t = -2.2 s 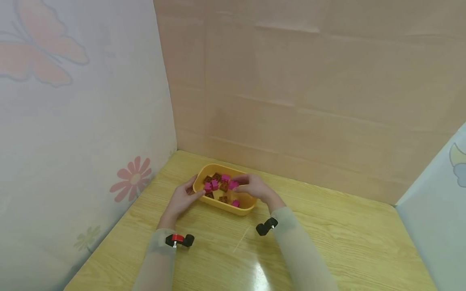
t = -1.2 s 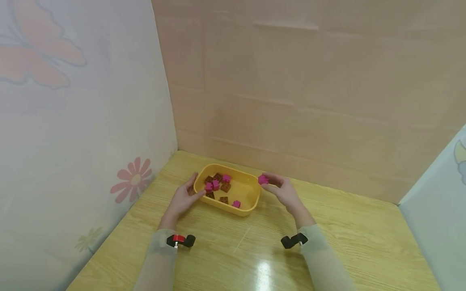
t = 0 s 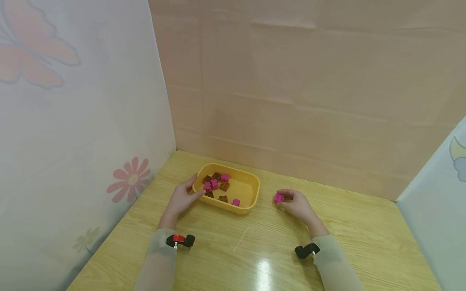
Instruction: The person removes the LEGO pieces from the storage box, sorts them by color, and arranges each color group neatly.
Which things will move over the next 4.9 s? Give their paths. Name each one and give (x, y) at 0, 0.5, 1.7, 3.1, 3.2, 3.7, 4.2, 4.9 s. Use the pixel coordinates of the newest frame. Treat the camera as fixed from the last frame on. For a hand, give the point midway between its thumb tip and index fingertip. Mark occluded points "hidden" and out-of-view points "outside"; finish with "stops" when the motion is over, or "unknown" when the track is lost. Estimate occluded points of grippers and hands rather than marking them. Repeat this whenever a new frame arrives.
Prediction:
right hand: (281, 200) (280, 200) (281, 200) (240, 194) (239, 196) (237, 199) stops

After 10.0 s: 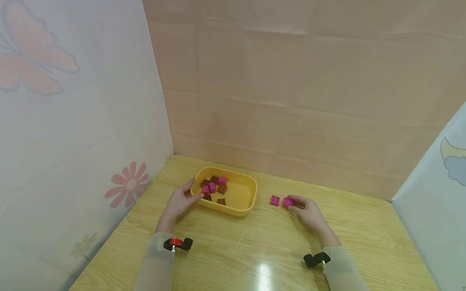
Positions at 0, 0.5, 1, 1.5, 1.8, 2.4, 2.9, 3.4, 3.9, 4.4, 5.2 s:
right hand: (293, 203) (292, 204) (291, 204) (291, 204) (291, 204) (291, 204) (291, 205) (292, 205) (292, 205) (293, 198) (245, 182)

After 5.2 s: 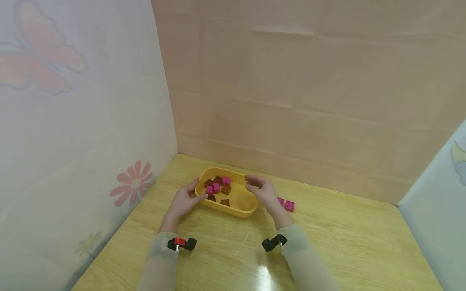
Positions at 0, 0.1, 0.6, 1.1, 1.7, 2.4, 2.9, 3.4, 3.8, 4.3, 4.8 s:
pink LEGO brick: (216, 188) (216, 188) (216, 188) (216, 187) (216, 187) (215, 188) (214, 187) (219, 181) (234, 179) (253, 184) (280, 189)
right hand: (249, 183) (243, 183) (221, 186) (219, 188) (218, 189) (218, 190) (217, 189) (220, 183) (236, 181) (256, 186) (285, 190)

